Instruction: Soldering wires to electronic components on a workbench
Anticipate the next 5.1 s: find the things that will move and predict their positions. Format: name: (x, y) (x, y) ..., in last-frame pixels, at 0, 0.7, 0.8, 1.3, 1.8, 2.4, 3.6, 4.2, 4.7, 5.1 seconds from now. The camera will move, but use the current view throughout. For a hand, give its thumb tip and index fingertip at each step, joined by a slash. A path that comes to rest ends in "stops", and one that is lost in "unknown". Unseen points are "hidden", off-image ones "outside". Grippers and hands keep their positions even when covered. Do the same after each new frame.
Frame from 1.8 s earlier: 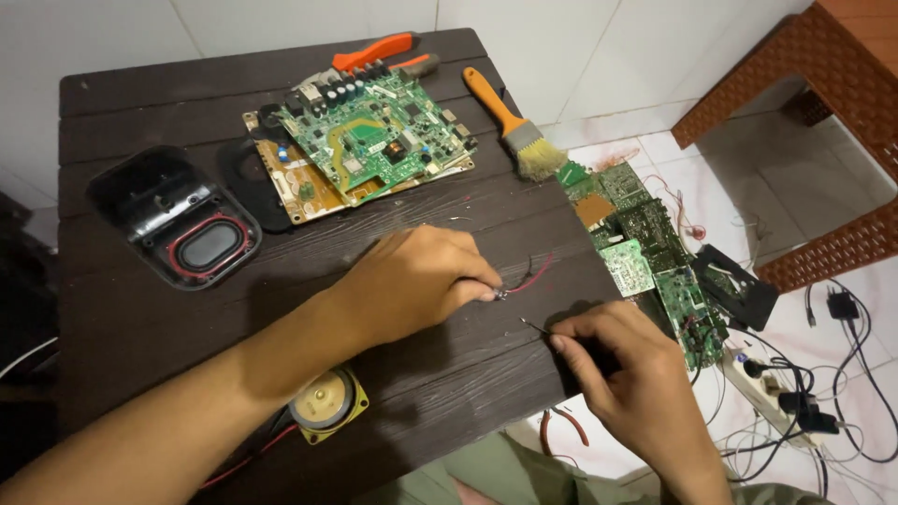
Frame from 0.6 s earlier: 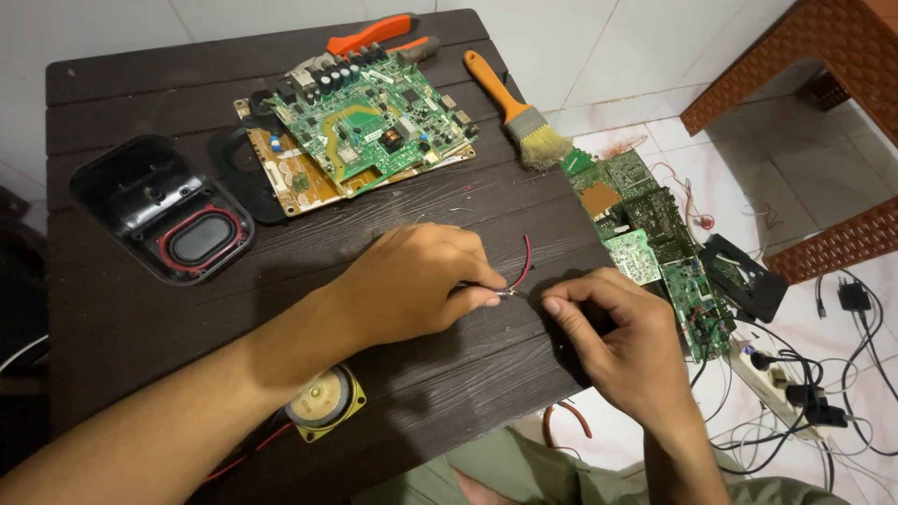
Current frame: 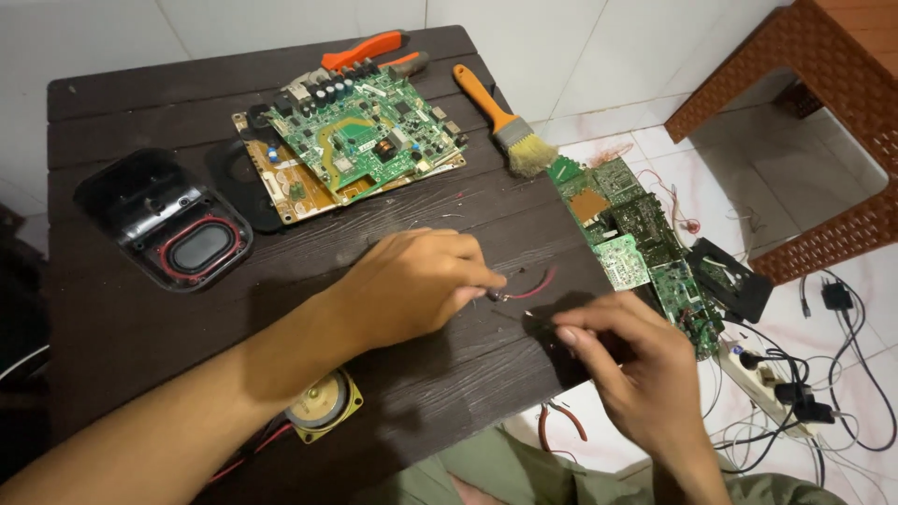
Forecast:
short black wire: (542, 321) (546, 302) (546, 299) (549, 285) (530, 286) (486, 301) (502, 287) stops
orange-handled soldering iron: hidden hidden hidden (684, 456) (659, 425) (649, 411) (633, 292) (628, 292) (633, 298) (623, 291)
left hand: (476, 291)/(498, 285) (476, 319)/(495, 301) (473, 316)/(497, 296) (512, 305)/(512, 301) (520, 311)/(524, 322) (482, 304)/(484, 318) (491, 299)/(471, 309) (486, 299)/(469, 317) (481, 303)/(467, 321) (483, 310)/(468, 321)
right hand: (562, 331)/(555, 323) (574, 320)/(571, 320) (569, 316)/(567, 315) (567, 315)/(581, 311) (618, 365)/(645, 369) (651, 420)/(663, 426) (649, 310)/(655, 289) (644, 306)/(647, 286) (653, 306)/(660, 294) (644, 293)/(649, 289)

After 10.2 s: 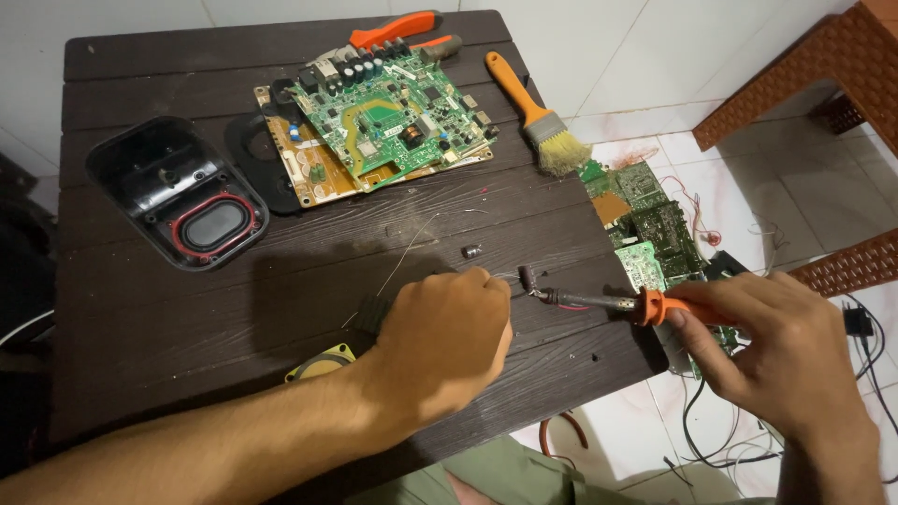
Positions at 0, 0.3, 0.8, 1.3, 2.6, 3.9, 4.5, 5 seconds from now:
capacitor with red wire: (529, 286) (529, 286) (529, 286) (529, 286) (561, 279) (545, 263) (562, 244) (551, 250)
short black wire: (518, 295) (519, 295) (518, 295) (520, 295) (534, 284) (521, 251) (545, 222) (547, 206)
orange-handled soldering iron: (651, 307) (649, 308) (653, 307) (708, 245) (597, 206) (628, 201) (671, 201) (666, 224)
left hand: (495, 312)/(482, 324) (497, 313)/(481, 326) (497, 314)/(482, 325) (497, 314)/(483, 326) (515, 291)/(493, 297) (537, 299)/(526, 254) (538, 277)/(476, 185) (526, 264)/(539, 248)
right hand: (671, 311)/(674, 306) (671, 312)/(671, 306) (674, 312)/(672, 302) (665, 278)/(691, 285) (565, 247)/(539, 249) (563, 257)/(563, 237) (583, 248)/(586, 230) (560, 264)/(575, 245)

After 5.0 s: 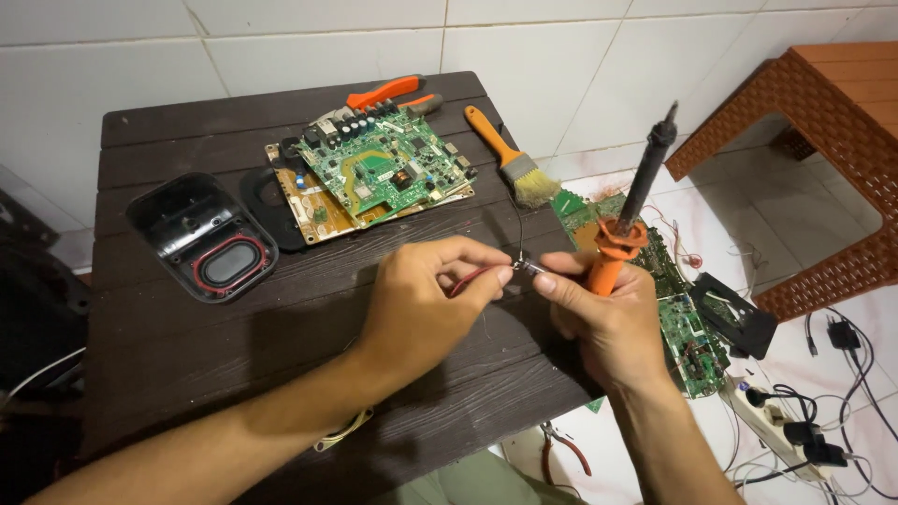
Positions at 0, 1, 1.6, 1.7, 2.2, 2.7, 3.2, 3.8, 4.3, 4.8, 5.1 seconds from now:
capacitor with red wire: (525, 267) (524, 271) (527, 271) (526, 272) (529, 286) (527, 294) (530, 299) (537, 290) (526, 265) (547, 275) (547, 274)
short black wire: (519, 229) (529, 233) (502, 266) (502, 266) (503, 291) (490, 304) (488, 314) (520, 309) (499, 266) (518, 266) (515, 266)
orange-handled soldering iron: (620, 238) (633, 261) (634, 254) (633, 252) (607, 243) (593, 246) (590, 245) (602, 238) (616, 327) (607, 379) (604, 376)
left hand: (501, 277)/(512, 263) (501, 265)/(505, 254) (503, 270)/(509, 269) (504, 270)/(509, 270) (503, 296)/(501, 295) (508, 296)/(510, 294) (511, 296)/(510, 303) (511, 292)/(510, 290) (501, 282)/(497, 296) (532, 290)/(518, 323) (533, 290)/(520, 322)
right hand: (533, 278)/(546, 262) (534, 289)/(548, 278) (544, 276)/(554, 277) (546, 275)/(554, 277) (549, 276)/(557, 281) (542, 281)/(554, 288) (543, 286)/(554, 296) (556, 275)/(562, 286) (622, 349)/(622, 340) (614, 400)/(614, 385) (615, 400)/(614, 385)

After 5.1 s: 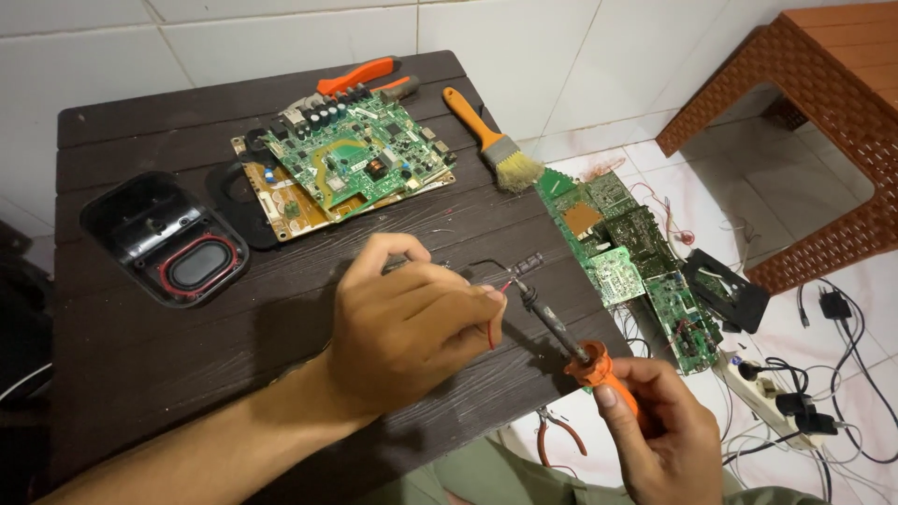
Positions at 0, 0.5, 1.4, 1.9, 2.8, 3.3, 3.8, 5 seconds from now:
capacitor with red wire: (522, 268) (524, 268) (523, 270) (523, 270) (517, 259) (535, 279) (539, 273) (534, 305)
short black wire: (487, 261) (490, 263) (488, 265) (490, 265) (492, 270) (504, 288) (520, 300) (531, 274)
orange-handled soldering iron: (591, 365) (604, 373) (598, 358) (597, 358) (634, 352) (616, 241) (612, 233) (573, 282)
left hand: (507, 286)/(494, 320) (503, 283)/(494, 320) (504, 280)/(494, 319) (505, 282)/(494, 320) (493, 275)/(480, 309) (500, 288)/(490, 290) (466, 285)/(475, 254) (425, 248)/(422, 248)
right hand: (602, 390)/(601, 374) (601, 390)/(628, 380) (598, 373)/(631, 373) (599, 370)/(632, 373) (614, 368)/(642, 349) (557, 281)/(551, 266) (559, 272)/(553, 263) (551, 319)/(552, 299)

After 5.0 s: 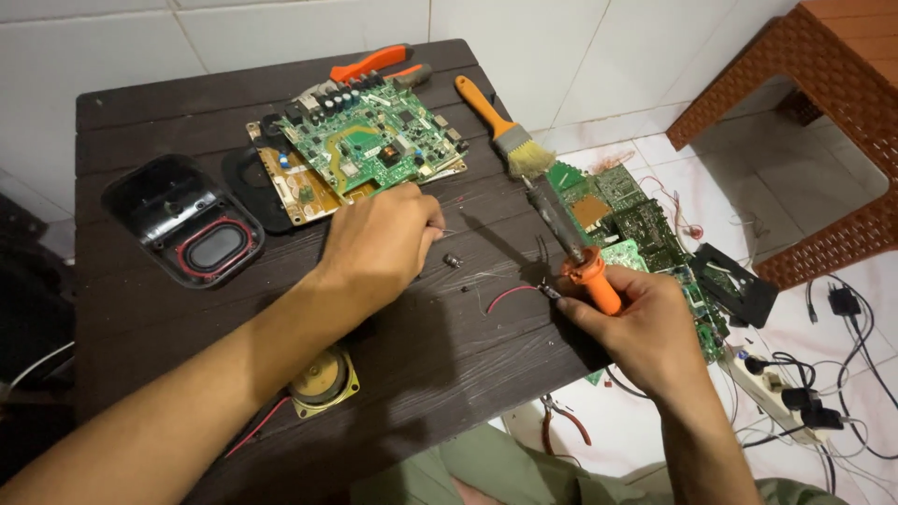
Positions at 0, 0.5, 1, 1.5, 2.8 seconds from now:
orange-handled soldering iron: (584, 267) (649, 267) (649, 395) (785, 362) (646, 376)
short piece of solder wire: (449, 233) (520, 270) (523, 283) (486, 279) (527, 284)
left hand: (436, 232)/(433, 233) (478, 278)/(495, 286) (500, 288)/(509, 283) (477, 275)/(476, 272) (506, 279)/(495, 292)
right hand: (560, 303)/(562, 284) (636, 314)/(639, 292) (654, 453)/(650, 440) (776, 447)/(768, 386) (695, 440)/(665, 426)

